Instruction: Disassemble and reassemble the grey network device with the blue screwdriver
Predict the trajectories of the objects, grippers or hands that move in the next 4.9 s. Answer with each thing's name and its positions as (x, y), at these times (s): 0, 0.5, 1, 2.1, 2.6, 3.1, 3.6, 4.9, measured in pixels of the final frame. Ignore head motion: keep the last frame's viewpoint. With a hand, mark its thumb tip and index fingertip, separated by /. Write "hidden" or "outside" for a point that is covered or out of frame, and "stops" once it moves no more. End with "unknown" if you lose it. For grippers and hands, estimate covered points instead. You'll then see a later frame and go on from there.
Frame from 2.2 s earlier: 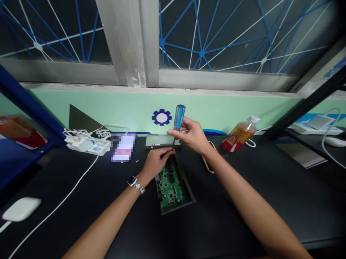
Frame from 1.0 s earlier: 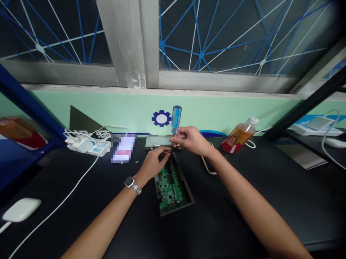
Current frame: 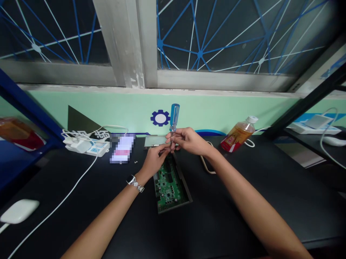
blue-handled screwdriver: (173, 127) (171, 128) (174, 129) (169, 128) (174, 127) (171, 127) (172, 129) (203, 144)
left hand: (171, 149)/(174, 146) (173, 149)/(172, 148) (176, 150)/(177, 151) (171, 151)/(173, 149) (165, 150)/(171, 151) (172, 150)/(172, 150) (175, 149)/(175, 150) (160, 164)/(161, 161)
right hand: (170, 139)/(167, 140) (168, 142)/(170, 143) (167, 142)/(169, 144) (168, 143)/(170, 143) (171, 143)/(168, 141) (169, 141)/(170, 142) (168, 143)/(168, 144) (186, 150)/(191, 148)

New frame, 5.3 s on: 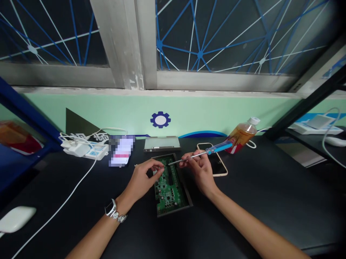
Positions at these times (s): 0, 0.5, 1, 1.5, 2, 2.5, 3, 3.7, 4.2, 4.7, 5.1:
blue-handled screwdriver: (205, 153) (204, 153) (204, 153) (199, 153) (212, 150) (207, 151) (204, 152) (198, 152) (169, 126) (163, 130) (163, 130)
left hand: (163, 170)/(164, 168) (163, 170)/(164, 170) (161, 169)/(162, 169) (160, 171)/(163, 171) (146, 164)/(148, 164) (135, 164)/(137, 166) (140, 165)/(143, 164) (159, 157)/(164, 157) (161, 155)/(165, 152) stops
right hand: (189, 157)/(196, 156) (188, 159)/(194, 158) (189, 158)/(196, 157) (188, 157)/(193, 156) (198, 150)/(203, 151) (192, 154)/(198, 153) (190, 156)/(194, 155) (189, 156)/(191, 156) (162, 136)/(164, 143) (158, 140)/(161, 146) (158, 142)/(157, 144)

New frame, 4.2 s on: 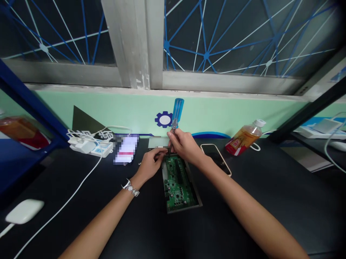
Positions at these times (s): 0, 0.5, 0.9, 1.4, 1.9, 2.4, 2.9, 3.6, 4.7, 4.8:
blue-handled screwdriver: (175, 125) (169, 129) (168, 129) (169, 130) (170, 130) (168, 130) stops
right hand: (168, 135)/(170, 142) (164, 138)/(166, 144) (163, 141)/(162, 143) (162, 134)/(175, 136) (163, 134)/(164, 130) (164, 134)/(164, 135) (165, 140)/(170, 141) (162, 142)/(160, 141) (164, 144)/(166, 144) (165, 144)/(167, 143)

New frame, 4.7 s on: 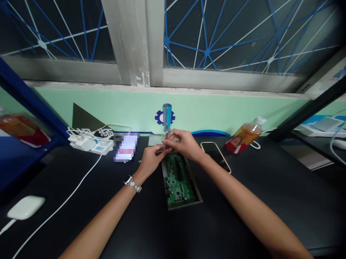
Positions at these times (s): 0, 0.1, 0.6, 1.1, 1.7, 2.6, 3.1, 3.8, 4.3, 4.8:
blue-handled screwdriver: (167, 128) (167, 127) (166, 130) (165, 128) (165, 127) (175, 125) (207, 146) (205, 151) (207, 152) (202, 152)
left hand: (170, 150)/(172, 148) (168, 150)/(170, 147) (168, 150)/(169, 151) (166, 150)/(167, 148) (168, 151)/(169, 148) (164, 151)/(166, 149) (163, 165)/(165, 163) (167, 167)/(168, 167) stops
right hand: (164, 142)/(167, 141) (165, 141)/(168, 141) (161, 146)/(160, 143) (164, 143)/(164, 142) (164, 143)/(166, 143) (169, 139)/(167, 139) (192, 151)/(199, 150) (192, 155)/(198, 154) (193, 154)/(200, 154) (193, 155)/(197, 154)

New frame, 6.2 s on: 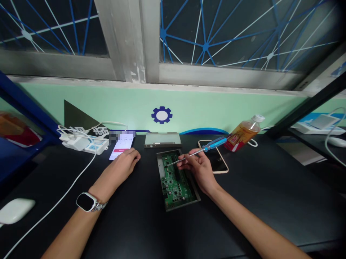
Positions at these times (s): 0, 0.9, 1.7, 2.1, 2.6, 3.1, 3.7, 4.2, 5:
blue-handled screwdriver: (201, 150) (204, 150) (198, 164) (192, 165) (189, 160) stops
green circuit board: (176, 181) (176, 181) (176, 181) (176, 181) (172, 180) (166, 182) (157, 184) (159, 173) (172, 161)
left hand: (137, 158)/(140, 160) (140, 159)/(143, 160) (162, 154)/(165, 153) (162, 152)/(163, 152) (162, 151)/(163, 151) (158, 147)/(160, 151) (152, 144)/(159, 151) (145, 143)/(155, 141) (157, 155)/(161, 151)
right hand: (187, 155)/(192, 154) (188, 155)/(193, 154) (191, 157)/(197, 165) (189, 159)/(194, 164) (174, 170)/(178, 172) (166, 171)/(171, 173) (158, 172)/(163, 173) (161, 160)/(165, 169) (182, 160)/(177, 157)

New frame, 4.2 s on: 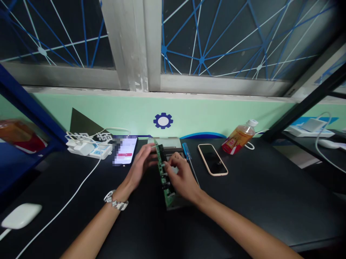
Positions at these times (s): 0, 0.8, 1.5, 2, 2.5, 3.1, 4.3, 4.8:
green circuit board: (164, 173) (175, 164) (174, 161) (177, 166) (171, 165) (171, 166) (173, 160) (171, 157)
left hand: (150, 147)/(158, 145) (161, 158)/(164, 154) (164, 159)/(165, 162) (160, 161)/(161, 158) (166, 166)/(163, 152) (168, 165)/(163, 155) (164, 160)/(162, 165) (148, 152)/(160, 157)
right hand: (165, 162)/(169, 171) (184, 162)/(179, 159) (183, 160)/(181, 162) (189, 164)/(183, 161) (180, 185)/(171, 175) (175, 174)/(181, 171) (185, 163)/(185, 168) (185, 164)/(181, 160)

